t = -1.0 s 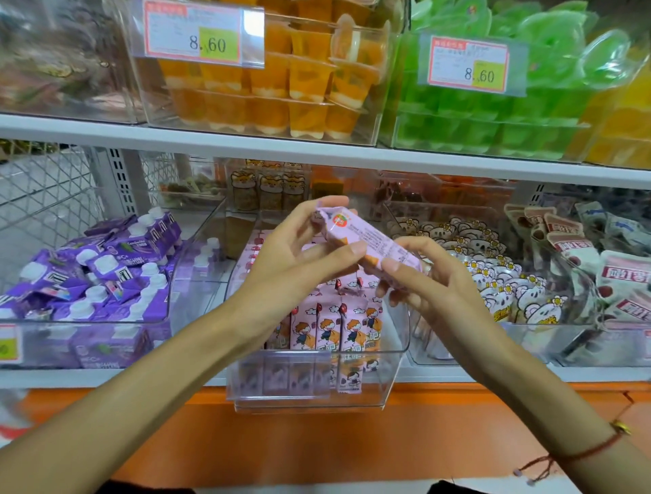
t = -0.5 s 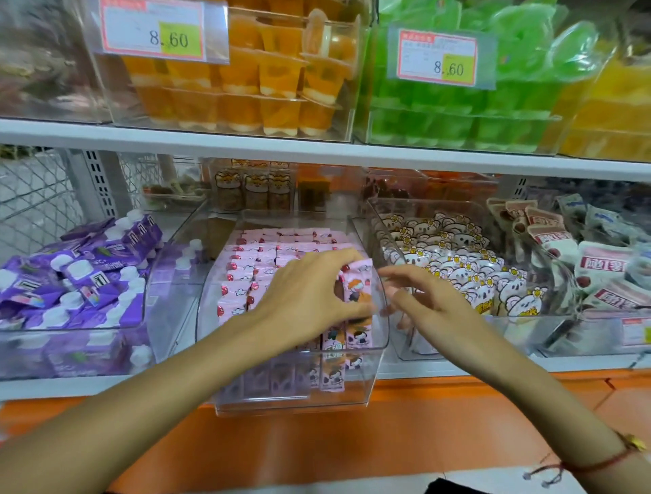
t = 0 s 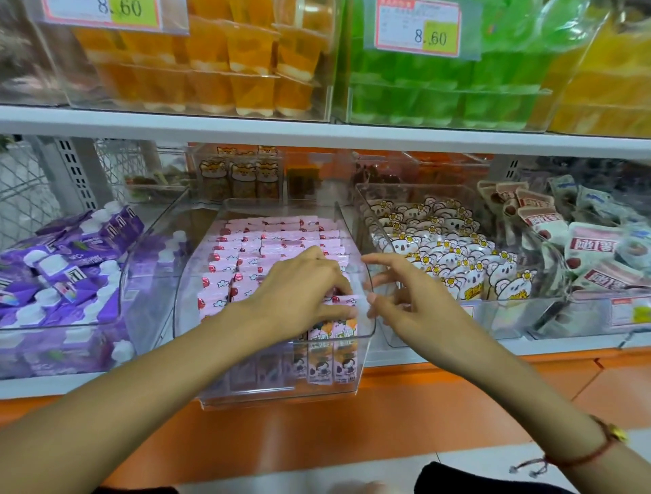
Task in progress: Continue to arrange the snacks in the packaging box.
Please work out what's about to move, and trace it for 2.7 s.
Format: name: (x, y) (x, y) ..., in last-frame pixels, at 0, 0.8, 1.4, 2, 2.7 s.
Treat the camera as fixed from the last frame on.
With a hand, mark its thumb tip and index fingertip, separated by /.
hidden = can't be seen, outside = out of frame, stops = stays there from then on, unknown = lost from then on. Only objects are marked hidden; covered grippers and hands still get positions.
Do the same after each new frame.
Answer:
pink cartoon snack packet: (345, 320) (344, 309) (327, 295) hidden hidden
clear plastic bin of pink snacks: (278, 306) (270, 297) (267, 268) (274, 268) (264, 278)
left hand: (362, 311)/(353, 289) (200, 270)/(208, 280) (208, 237)/(219, 236) (214, 242)/(229, 245) (208, 248)/(219, 248)
right hand: (366, 290)/(355, 254) (358, 266)/(355, 278) (342, 247)/(345, 240) (331, 299)/(312, 297) (306, 321)/(286, 307)

